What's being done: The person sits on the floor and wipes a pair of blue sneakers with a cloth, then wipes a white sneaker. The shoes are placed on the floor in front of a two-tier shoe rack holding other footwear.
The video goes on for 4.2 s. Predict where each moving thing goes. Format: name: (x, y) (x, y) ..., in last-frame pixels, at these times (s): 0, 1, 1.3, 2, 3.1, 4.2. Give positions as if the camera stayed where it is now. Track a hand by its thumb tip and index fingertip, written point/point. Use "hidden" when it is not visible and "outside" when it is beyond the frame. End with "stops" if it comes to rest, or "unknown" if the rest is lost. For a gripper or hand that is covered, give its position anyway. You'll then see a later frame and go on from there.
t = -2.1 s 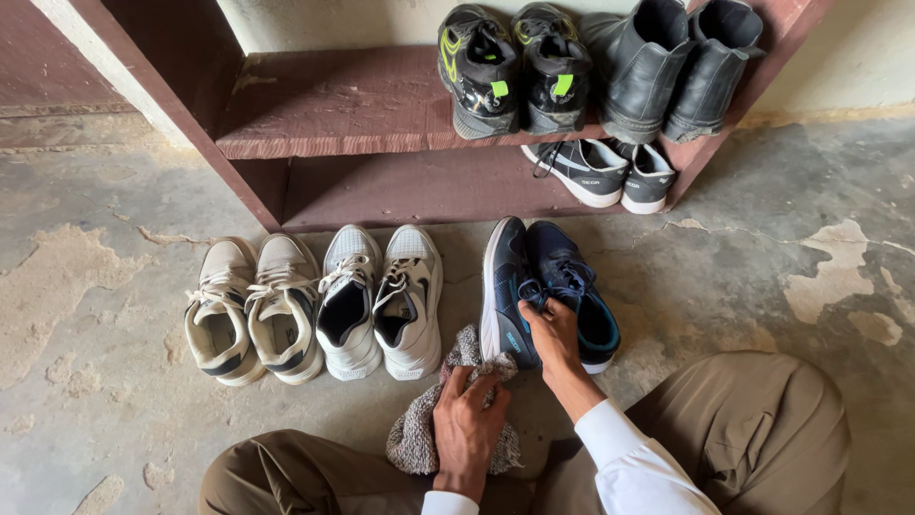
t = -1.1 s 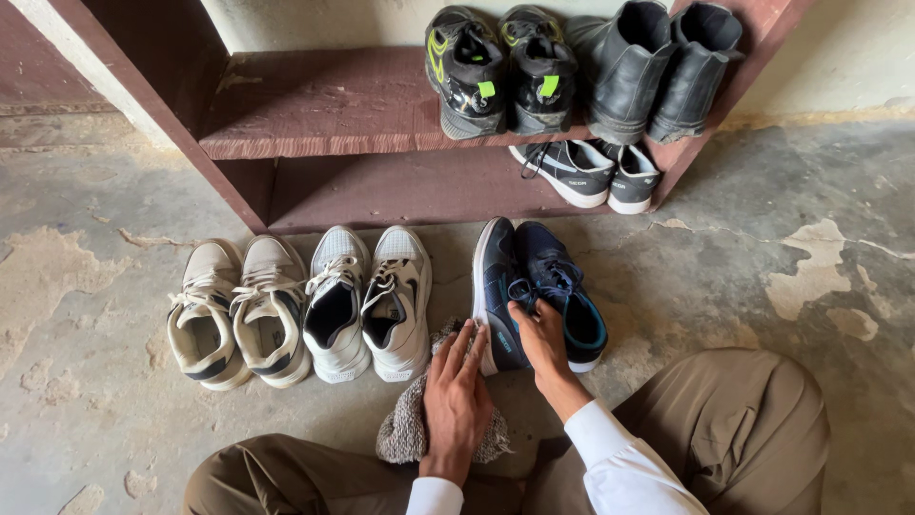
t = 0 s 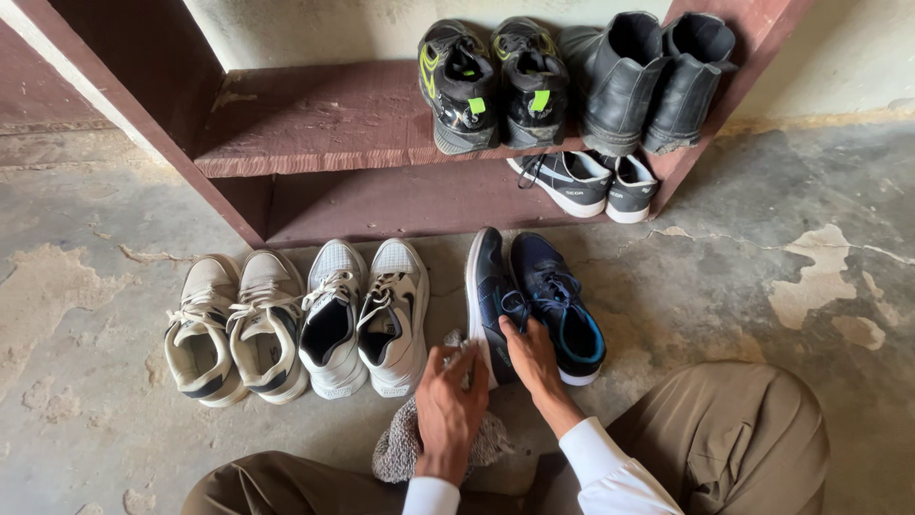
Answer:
navy blue sneaker (left foot): (492, 303) (491, 301) (487, 300) (490, 301) (461, 290) (459, 288)
left hand: (476, 357)/(472, 346) (478, 341)/(474, 332) (479, 368)/(475, 355) (488, 393)/(481, 385) (460, 373)/(448, 372) (458, 371)/(443, 364)
right hand: (503, 317)/(506, 326) (502, 317)/(507, 327) (500, 318)/(504, 328) (501, 317)/(503, 330) (473, 352)/(479, 296) (464, 348)/(476, 299)

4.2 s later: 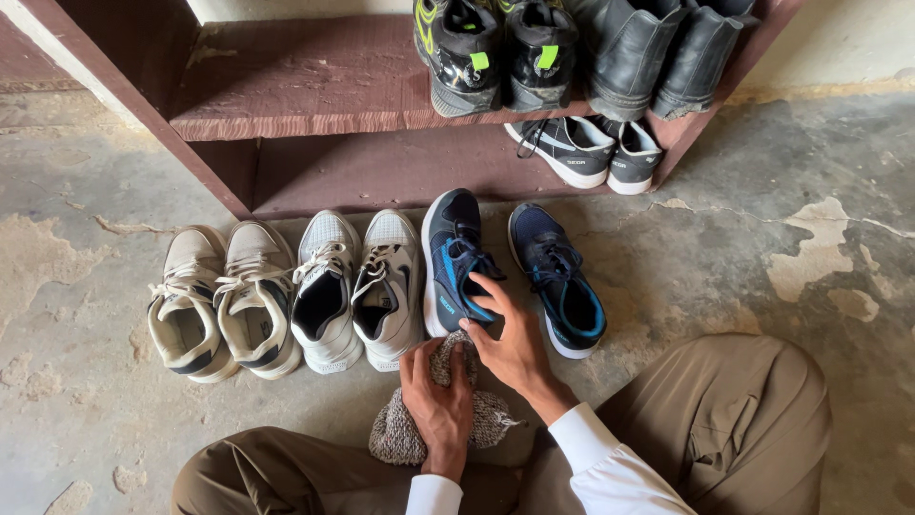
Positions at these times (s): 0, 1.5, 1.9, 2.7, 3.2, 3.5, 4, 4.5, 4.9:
navy blue sneaker (left foot): (457, 263) (463, 268) (465, 269) (467, 269) (470, 270) (471, 270) (473, 274) stops
left hand: (456, 348)/(440, 341) (468, 337)/(456, 328) (462, 338)/(449, 335) (457, 335)/(451, 335) (460, 348)/(447, 346) (475, 349)/(461, 339) (470, 349)/(455, 343) (466, 349)/(448, 336) (452, 341)/(446, 331)
right hand: (463, 324)/(476, 275) (481, 352)/(459, 312) (473, 339)/(466, 316) (469, 339)/(474, 316) (476, 349)/(472, 320) (484, 339)/(476, 311) (481, 344)/(474, 317) (491, 346)/(482, 316) (486, 347)/(482, 315)

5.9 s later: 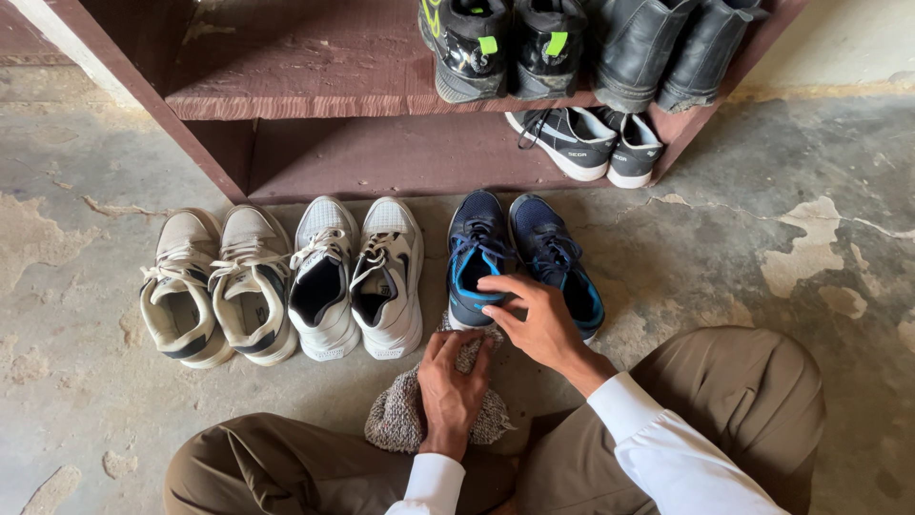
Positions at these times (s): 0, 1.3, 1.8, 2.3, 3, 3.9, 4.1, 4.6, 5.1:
grey speckled knitted cloth: (422, 403) (473, 390) (469, 403) (476, 395) (478, 391) (478, 394) (478, 394) (480, 391) (477, 398)
left hand: (487, 345)/(476, 334) (468, 321)/(444, 318) (455, 325)/(439, 323) (466, 331)/(455, 320) (468, 332)/(457, 321) (470, 335)/(459, 321) (470, 333)/(459, 321) (467, 332)/(454, 315) (461, 333)/(446, 315)
right hand: (486, 308)/(480, 280) (499, 295)/(497, 276) (472, 347)/(463, 331) (486, 295)/(482, 277) (498, 291)/(500, 278) (489, 310)/(485, 298) (492, 307)/(487, 292) (501, 303)/(503, 293) (479, 328)/(473, 315)

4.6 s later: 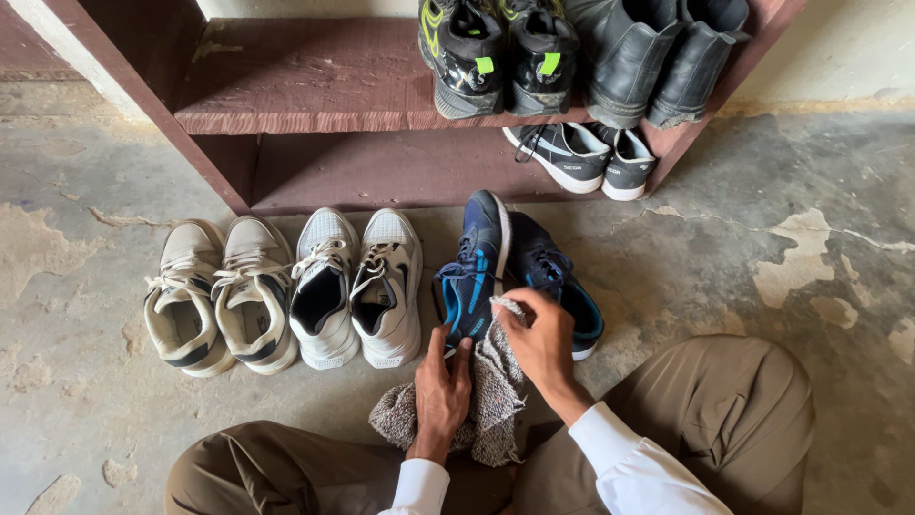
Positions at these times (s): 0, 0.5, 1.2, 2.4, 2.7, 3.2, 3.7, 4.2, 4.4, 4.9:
navy blue sneaker (right foot): (556, 282) (556, 282) (556, 282) (556, 282) (556, 282) (556, 282) (547, 271) (581, 263) (617, 233) (634, 228)
grey speckled knitted cloth: (479, 398) (475, 404) (478, 402) (474, 406) (477, 408) (450, 408) (447, 402) (478, 396) (509, 377) (505, 369)
left hand: (466, 339)/(453, 323) (460, 340)/(446, 322) (458, 342)/(445, 318) (452, 337)/(434, 313) (459, 338)/(443, 316) (506, 362)/(469, 326) (483, 351)/(473, 335) (531, 332)/(508, 316) (594, 269)/(583, 234) (602, 228)/(582, 210)
right hand: (499, 311)/(501, 301) (477, 335)/(472, 322) (492, 317)/(489, 302) (477, 342)/(471, 328) (474, 345)/(470, 335) (503, 318)/(491, 319) (568, 340)/(549, 307) (548, 294)/(560, 285) (578, 243)/(560, 243) (604, 226)/(577, 222)

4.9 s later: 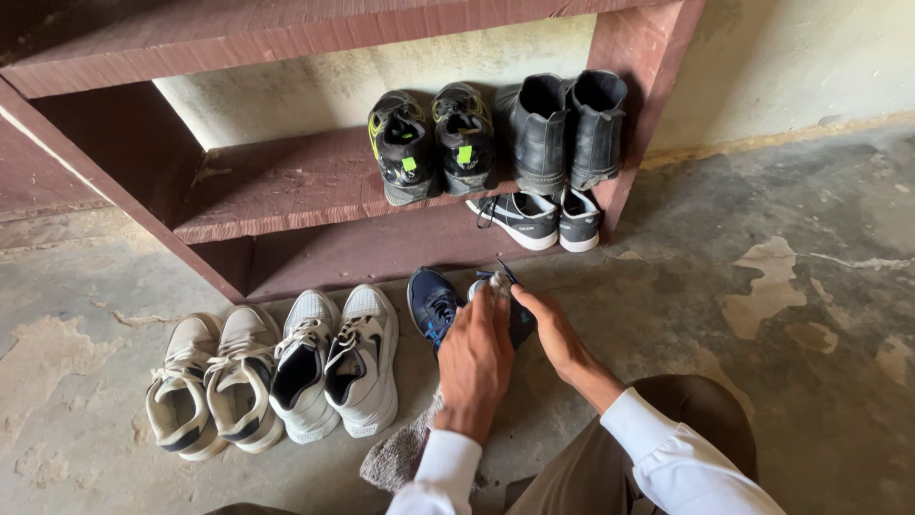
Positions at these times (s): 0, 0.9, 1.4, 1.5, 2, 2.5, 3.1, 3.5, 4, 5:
navy blue sneaker (right foot): (508, 303) (492, 313) (489, 314) (489, 316) (488, 317) (487, 313) (479, 319) (482, 311) (498, 315) (473, 339)
grey speckled knitted cloth: (422, 436) (423, 443) (412, 447) (412, 448) (436, 427) (419, 443) (421, 445) (419, 441) (418, 426) (435, 417)
left hand: (500, 301)/(488, 286) (492, 390)/(495, 337) (487, 353)/(467, 304) (481, 333)/(461, 304) (467, 316)/(466, 327) (512, 376)/(497, 336) (488, 396)/(498, 369) (453, 365)/(449, 358) (499, 360)/(480, 335) (435, 313)/(431, 303)
right hand: (526, 294)/(508, 291) (502, 315)/(493, 314) (512, 317)/(498, 318) (510, 318)/(496, 321) (505, 323)/(495, 319) (516, 323)/(505, 321) (510, 312)/(499, 315) (516, 306)/(509, 305) (517, 322)/(506, 325) (518, 366)/(528, 367)

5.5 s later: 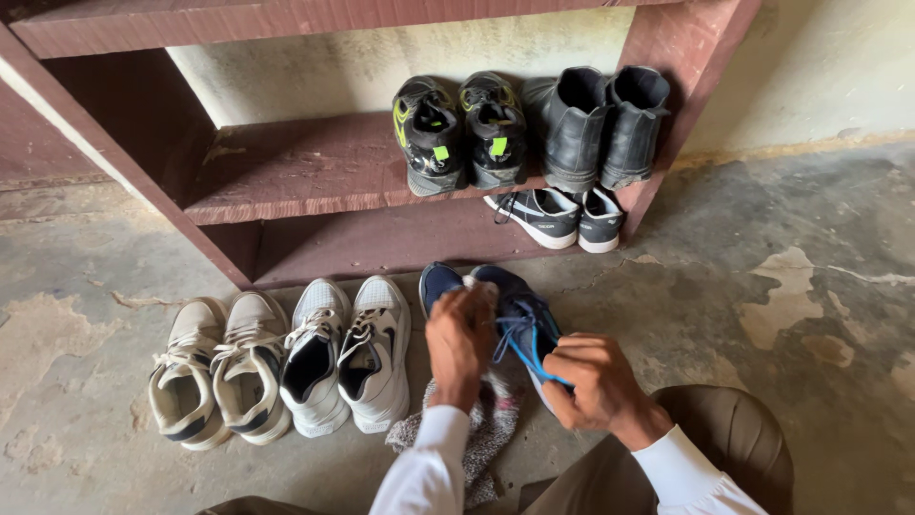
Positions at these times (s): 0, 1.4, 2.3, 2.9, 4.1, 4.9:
navy blue sneaker (left foot): (437, 288) (437, 288) (437, 288) (457, 323) (549, 307) (551, 308)
navy blue sneaker (right foot): (526, 326) (532, 319) (526, 309) (523, 310) (623, 335) (623, 335)
grey speckled knitted cloth: (469, 415) (453, 418) (457, 444) (460, 441) (470, 417) (453, 408)
left hand: (483, 306)/(480, 288) (541, 332)/(527, 319) (542, 388)/(529, 381) (504, 380)/(489, 357) (470, 397)/(444, 369) (389, 388)/(366, 377)
right hand: (553, 374)/(569, 382) (570, 326)/(567, 331) (526, 333)/(533, 313) (523, 352)/(543, 347) (534, 332)/(539, 321) (502, 335)/(505, 306)

